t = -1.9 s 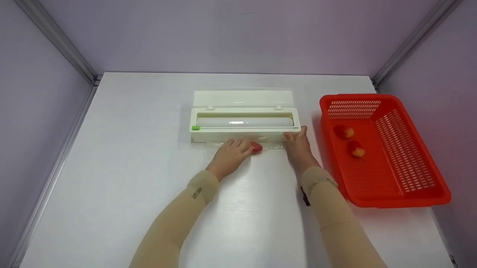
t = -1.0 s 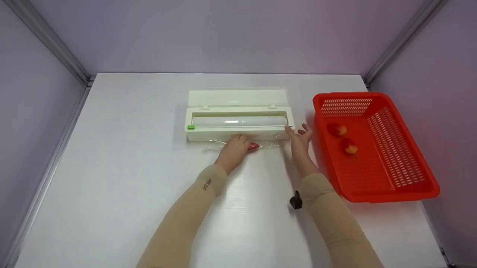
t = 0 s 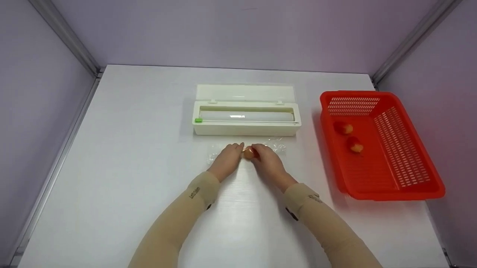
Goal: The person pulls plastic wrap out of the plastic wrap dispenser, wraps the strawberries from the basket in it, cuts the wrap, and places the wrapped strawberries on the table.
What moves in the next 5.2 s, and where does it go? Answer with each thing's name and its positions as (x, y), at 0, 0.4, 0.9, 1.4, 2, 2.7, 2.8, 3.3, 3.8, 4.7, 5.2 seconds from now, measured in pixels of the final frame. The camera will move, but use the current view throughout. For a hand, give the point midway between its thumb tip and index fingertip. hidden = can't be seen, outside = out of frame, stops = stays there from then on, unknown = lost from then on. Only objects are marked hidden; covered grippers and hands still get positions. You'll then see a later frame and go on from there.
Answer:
red and yellow strawberry: (250, 153) (255, 148) (253, 149) (251, 155) (248, 157) (251, 159) (251, 159) (252, 162) (245, 163) (195, 156) (176, 144)
left hand: (243, 146) (242, 149) (248, 150) (250, 155) (245, 155) (247, 157) (248, 158) (249, 163) (247, 163) (189, 148) (172, 138)
right hand: (252, 151) (256, 148) (254, 148) (252, 153) (254, 154) (258, 154) (259, 153) (260, 156) (249, 157) (200, 155) (180, 144)

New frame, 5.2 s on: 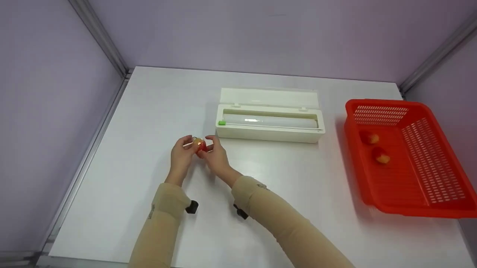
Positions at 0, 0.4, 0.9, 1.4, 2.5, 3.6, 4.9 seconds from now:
left hand: (196, 139) (191, 136) (194, 138) (194, 138) (194, 136) (240, 120) (236, 113)
right hand: (203, 145) (199, 139) (195, 138) (197, 139) (272, 151) (305, 124) (304, 116)

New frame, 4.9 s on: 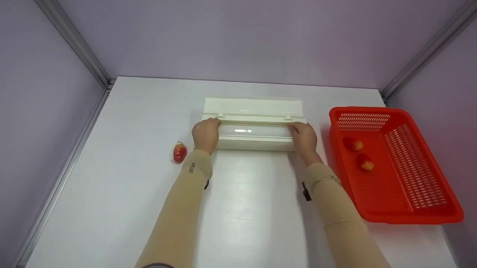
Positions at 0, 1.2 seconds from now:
right hand: (289, 125) (298, 116)

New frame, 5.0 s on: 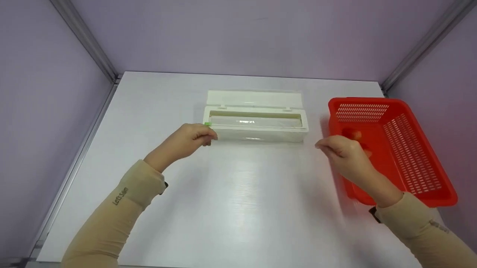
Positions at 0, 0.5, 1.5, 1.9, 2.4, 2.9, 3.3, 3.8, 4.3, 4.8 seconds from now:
clear plastic wrap sheet: hidden (258, 155) (255, 162) stops

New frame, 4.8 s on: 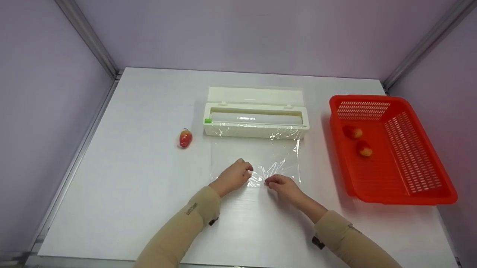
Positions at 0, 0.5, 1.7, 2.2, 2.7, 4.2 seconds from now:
red and yellow strawberry: (364, 150) (364, 150) (364, 150) (363, 155) hidden (264, 159)
right hand: (268, 181) (276, 182) (354, 151) (353, 156) unknown

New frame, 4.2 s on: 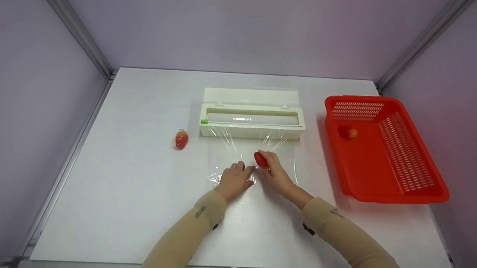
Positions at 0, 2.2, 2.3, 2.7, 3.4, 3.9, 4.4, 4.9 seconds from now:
red and yellow strawberry: (261, 160) (253, 169) (253, 169) (255, 166) (259, 164) stops
left hand: (255, 173) (245, 168) (244, 167) (246, 161) (259, 164) stops
right hand: (261, 159) (253, 171) unknown

